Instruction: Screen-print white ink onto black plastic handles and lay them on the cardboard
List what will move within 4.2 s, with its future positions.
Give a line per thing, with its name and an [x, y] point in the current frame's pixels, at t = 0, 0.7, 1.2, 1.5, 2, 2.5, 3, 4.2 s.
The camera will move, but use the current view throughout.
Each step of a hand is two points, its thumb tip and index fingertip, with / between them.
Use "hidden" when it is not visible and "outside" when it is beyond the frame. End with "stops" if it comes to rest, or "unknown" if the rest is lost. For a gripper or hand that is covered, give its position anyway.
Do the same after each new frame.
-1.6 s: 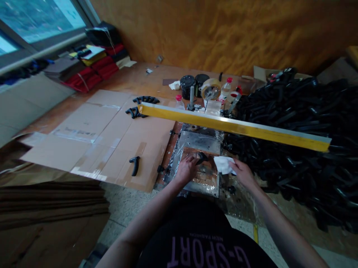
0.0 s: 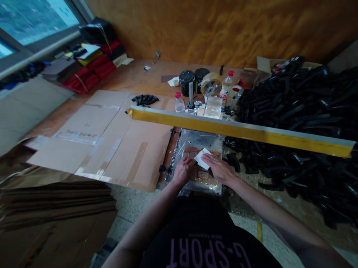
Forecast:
white wiping cloth: [202, 158] [231, 164] [255, 161] [251, 126] hidden hidden hidden hidden
hinged printing screen with yellow-taped frame: [232, 130] [232, 130] [232, 130] [232, 130] [232, 130] [232, 130] [232, 130] [201, 162]
black plastic handle: [194, 162] [200, 158] [232, 169] [244, 182] stops
left hand: [196, 166]/[198, 164] [196, 167]/[199, 159] [228, 175]/[232, 168] [225, 173]/[231, 169] unknown
right hand: [209, 164]/[200, 158] [234, 162]/[231, 159] [259, 158]/[258, 155] [256, 127]/[255, 123] [228, 117]/[229, 118] [249, 116]/[247, 114] [209, 164]/[202, 161] [239, 127]/[239, 122]

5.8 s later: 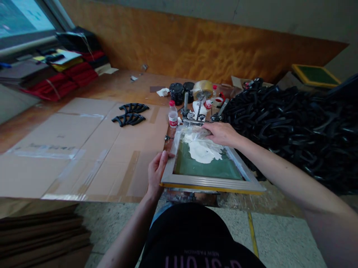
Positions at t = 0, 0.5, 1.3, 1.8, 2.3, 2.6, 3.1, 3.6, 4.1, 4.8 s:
hinged printing screen with yellow-taped frame: [206, 158] [214, 143] [198, 162] [198, 162] [201, 164] [218, 139] [224, 120] stops
small ink squeegee: [200, 133] [216, 118] [197, 151] [198, 157] [200, 134] [205, 120] hidden hidden hidden hidden
black plastic handle: hidden [202, 162] [202, 162] [202, 162] [202, 162] [202, 162] [203, 162] [203, 162] [206, 161] [220, 167]
left hand: [167, 153]/[173, 158] [165, 131]/[175, 137] [175, 172]/[172, 163] [175, 172]/[172, 164] [171, 165]/[173, 161] [164, 129]/[174, 129] [170, 120]/[175, 116] [171, 124]/[174, 117] [203, 171]/[203, 168] [212, 177]/[212, 180]
right hand: [208, 136]/[202, 131] [215, 123]/[217, 119] [200, 155]/[197, 155] [204, 165]/[200, 166] [200, 138]/[198, 126] [232, 128]/[231, 127] [204, 165]/[207, 163] [205, 163]/[207, 163] [205, 165]/[207, 167] [209, 181]/[211, 183]

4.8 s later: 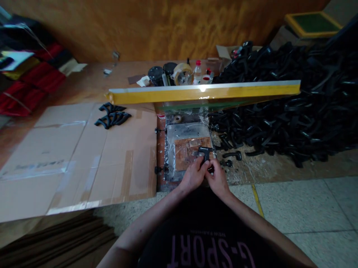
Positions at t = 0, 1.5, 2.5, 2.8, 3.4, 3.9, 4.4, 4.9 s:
hinged printing screen with yellow-taped frame: [201, 97] [201, 97] [194, 152] [193, 150] stops
small ink squeegee: hidden hidden [184, 116] [182, 127] [199, 125] [200, 127] [197, 128] [197, 141]
black plastic handle: [206, 154] [186, 159] [135, 173] [134, 170] [139, 167] [138, 166] [136, 167] [135, 166]
left hand: [207, 163]/[208, 165] [197, 159]/[198, 159] [159, 169]/[161, 171] [158, 168]/[161, 171] stops
right hand: [204, 167]/[207, 169] [196, 169]/[199, 170] [192, 122]/[189, 108] [193, 134]/[193, 132] [208, 130]/[202, 131] [209, 130]/[209, 131] [207, 134]/[206, 134] [212, 145]/[209, 145]

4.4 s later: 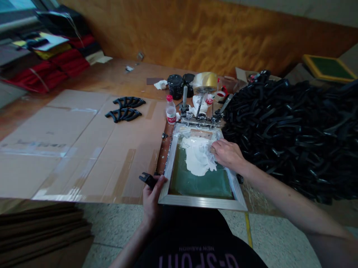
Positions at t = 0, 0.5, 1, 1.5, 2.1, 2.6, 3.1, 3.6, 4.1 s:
hinged printing screen with yellow-taped frame: [201, 166] [201, 166] [201, 166] [199, 167] [201, 165] [197, 165] [199, 167] [201, 168] [211, 168]
small ink squeegee: [212, 148] [212, 164] [218, 137] [219, 151] [202, 158] [203, 172] [194, 139] [206, 134] [210, 131]
right hand: [216, 152]/[215, 152] [220, 166]/[217, 165] [217, 141]/[221, 140] [221, 154]/[219, 152] [211, 160]/[204, 161] [213, 173]/[207, 174] [200, 143]/[200, 140] [208, 141]/[210, 133] [216, 140]/[214, 131]

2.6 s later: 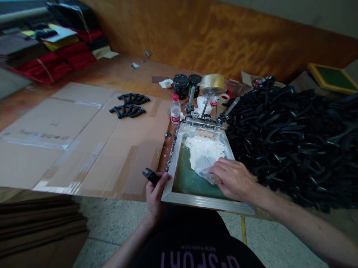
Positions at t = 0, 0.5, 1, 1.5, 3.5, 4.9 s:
white wiping cloth: hidden hidden hidden hidden [241, 120] [208, 163]
hinged printing screen with yellow-taped frame: [205, 165] [206, 169] [211, 170] [223, 169] [241, 132] [241, 132]
small ink squeegee: [208, 173] [198, 140] [210, 135] [214, 133] [224, 116] [224, 116]
black plastic handle: [151, 176] [151, 177] [151, 177] [151, 175] hidden [196, 159]
left hand: [167, 174]/[167, 178] [166, 176]/[167, 179] [166, 175]/[168, 179] [166, 175]/[168, 176] [183, 152]/[177, 159] [199, 166]/[196, 163]
right hand: [217, 175]/[212, 175] [204, 143]/[205, 140] [213, 142]/[215, 135] [220, 141]/[218, 132] [246, 119]/[243, 119] [214, 163]/[207, 162]

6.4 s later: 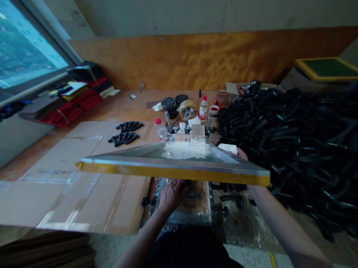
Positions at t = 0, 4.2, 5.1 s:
left hand: [185, 188]/[183, 186] [146, 165]/[151, 166] [136, 159]/[143, 158]
right hand: [230, 152]/[230, 150] [260, 198]/[254, 188] [193, 189]/[184, 183]

